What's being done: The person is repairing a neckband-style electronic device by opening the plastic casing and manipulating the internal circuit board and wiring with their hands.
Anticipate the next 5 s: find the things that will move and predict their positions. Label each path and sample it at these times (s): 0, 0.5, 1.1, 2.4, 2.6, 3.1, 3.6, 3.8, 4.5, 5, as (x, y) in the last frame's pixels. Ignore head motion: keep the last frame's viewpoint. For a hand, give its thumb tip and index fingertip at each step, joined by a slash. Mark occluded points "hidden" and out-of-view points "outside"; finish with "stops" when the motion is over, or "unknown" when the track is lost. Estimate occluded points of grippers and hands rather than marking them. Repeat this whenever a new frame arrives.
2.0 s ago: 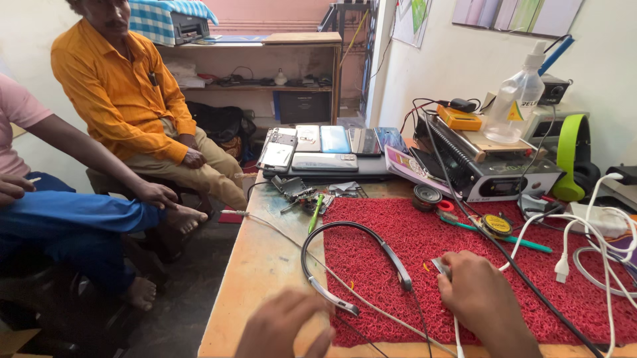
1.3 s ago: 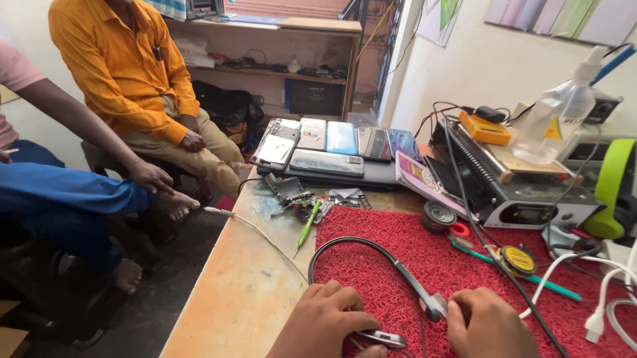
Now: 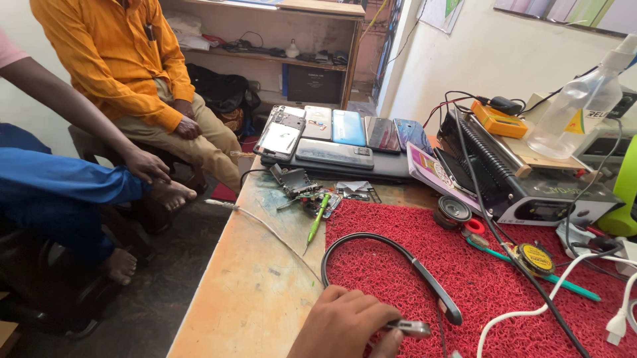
black neckband earphones: (350, 237) (305, 234) (328, 253) (336, 238) (336, 238) (343, 238) (343, 242) (344, 246) (335, 244) (332, 244)
small metal razor blade: hidden hidden (452, 340) (434, 332) (432, 333) (439, 348) (449, 337) (463, 319) (433, 316) (433, 315)
silver plastic casing cover: (410, 328) (389, 283) (408, 347) (416, 334) (416, 336) (423, 351) (422, 344) (423, 339) (403, 331) (403, 333)
left hand: (398, 336)/(392, 320) (386, 301)/(382, 291) outside/(405, 342) (408, 350)/(410, 328) (409, 353)/(410, 329) outside/(412, 341) outside/(413, 328) (409, 357)/(416, 329) (402, 346)/(406, 324) (401, 345)/(406, 323)
right hand: outside/(454, 334) outside (454, 349)/(446, 324) (446, 340)/(434, 325) (443, 343)/(432, 327) (448, 352)/(438, 349) (459, 343)/(449, 330) (459, 327)/(456, 309) (414, 336)/(432, 323) (412, 336)/(432, 323)

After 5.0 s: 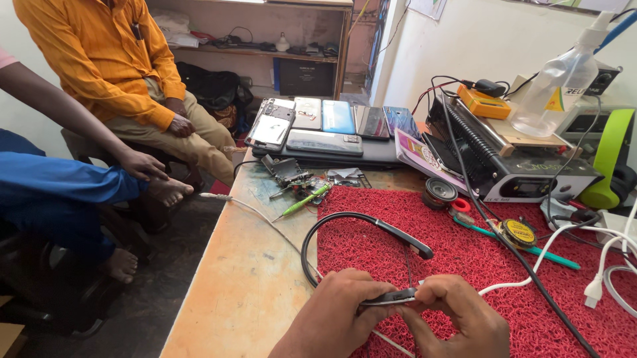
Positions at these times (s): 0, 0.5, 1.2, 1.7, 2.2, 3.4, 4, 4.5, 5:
black neckband earphones: (320, 222) (324, 220) (325, 222) (323, 223) (324, 224) (307, 303) (308, 305) (310, 304) (297, 305)
small metal razor blade: (420, 285) hidden hidden hidden hidden hidden hidden hidden (434, 285)
silver plastic casing cover: (390, 301) (389, 304) (401, 294) (403, 294) (410, 277) (443, 254) (440, 251) (442, 252) (398, 227)
left hand: (389, 313)/(394, 293) (388, 315)/(389, 298) (404, 281)/(407, 292) (407, 280)/(406, 293) (412, 263)/(417, 272) (426, 271)/(430, 261) (424, 268)/(430, 259) (426, 270)/(433, 257) (399, 245)/(399, 236)
right hand: (402, 306)/(419, 293) (394, 306)/(416, 298) (422, 288)/(427, 279) (426, 284)/(428, 275) (434, 269)/(440, 253) (418, 278)/(422, 257) (410, 279)/(424, 254) (408, 282)/(424, 255) (434, 288)/(435, 268)

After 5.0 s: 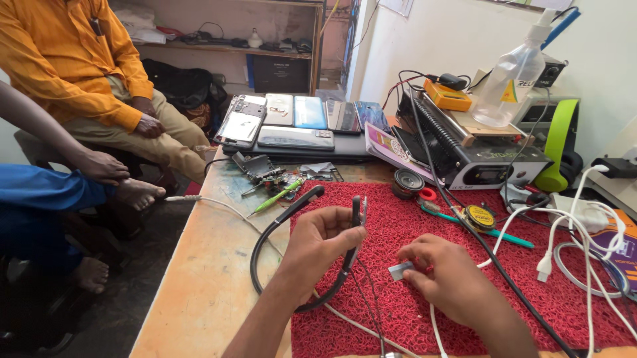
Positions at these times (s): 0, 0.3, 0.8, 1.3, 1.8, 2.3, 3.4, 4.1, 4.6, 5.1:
small metal razor blade: (400, 271) (396, 261) (378, 264) (372, 262) (367, 262) (370, 262) (374, 268) stops
silver plastic casing cover: (363, 217) (371, 223) (370, 218) (369, 218) (371, 218) (372, 220) (375, 221) stops
right hand: (400, 273)/(401, 255) (400, 271)/(407, 261) (379, 271)/(382, 255) (368, 268)/(373, 254) (364, 268)/(368, 252) (366, 267)/(369, 256) (365, 272)/(367, 250) (364, 273)/(368, 259) (361, 273)/(369, 265) (366, 271)/(370, 266)

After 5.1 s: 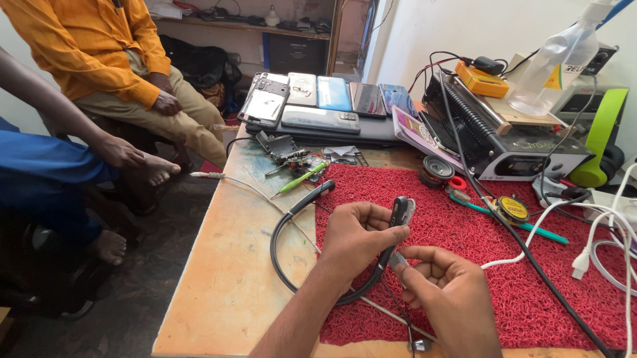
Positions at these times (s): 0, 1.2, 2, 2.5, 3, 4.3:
small metal razor blade: (398, 262) (413, 262) (452, 244) stops
silver plastic casing cover: (410, 212) (394, 257) (408, 261) stops
right hand: (396, 262)/(398, 257) (413, 269)/(413, 253) (415, 276)/(414, 255) (417, 269)/(414, 255) stops

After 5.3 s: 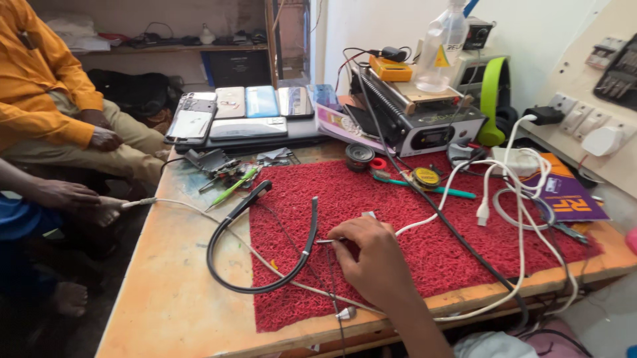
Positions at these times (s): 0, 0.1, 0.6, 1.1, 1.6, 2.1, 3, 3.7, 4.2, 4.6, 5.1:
black neckband earphones: (229, 286) (229, 286) (229, 286) (219, 281) (224, 294) (226, 289) (220, 300) (220, 269) (251, 228) (204, 281) (263, 225)
silver plastic casing cover: (325, 241) (323, 242) (321, 246) (320, 241) (316, 249) (321, 251) (338, 305) (318, 298) (240, 291) hidden hidden
left hand: outside/(33, 183) outside/(38, 183) (52, 196)/(115, 202) (312, 234)/(291, 207) (318, 227)/(321, 231) (317, 241)/(330, 218) (296, 255)/(314, 230) (277, 217)/(310, 214) (268, 200)/(286, 194) (296, 325)/(300, 312) (282, 272)/(290, 276)
right hand: (333, 244)/(331, 239) (332, 246)/(330, 241) (330, 248)/(328, 243) (335, 246)/(330, 237) (336, 254)/(327, 245) (338, 256)/(328, 248) (347, 289)/(337, 276) (314, 210)/(307, 184) (339, 227)/(338, 194) (356, 330)/(347, 300) (338, 286)/(337, 256)

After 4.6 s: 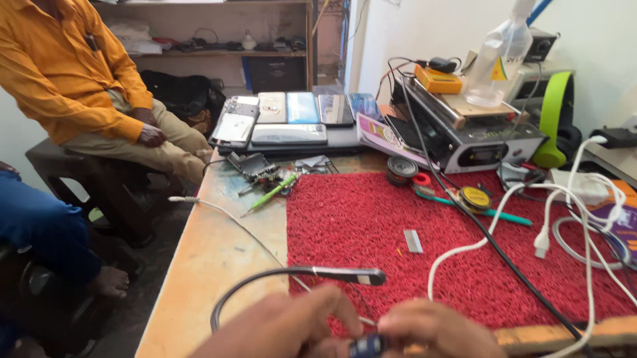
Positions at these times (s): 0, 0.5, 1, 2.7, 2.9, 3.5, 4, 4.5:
black neckband earphones: (244, 283) (307, 231) (296, 262) outside outside outside outside outside
left hand: (342, 342)/(345, 327) (330, 283)/(337, 287) (340, 303)/(344, 309) outside outside outside outside outside
right hand: (399, 351)/(390, 318) (383, 302)/(383, 269) (371, 330)/(370, 280) (563, 248)/(569, 223) (560, 255)/(564, 226) (548, 353)/(530, 306) outside outside

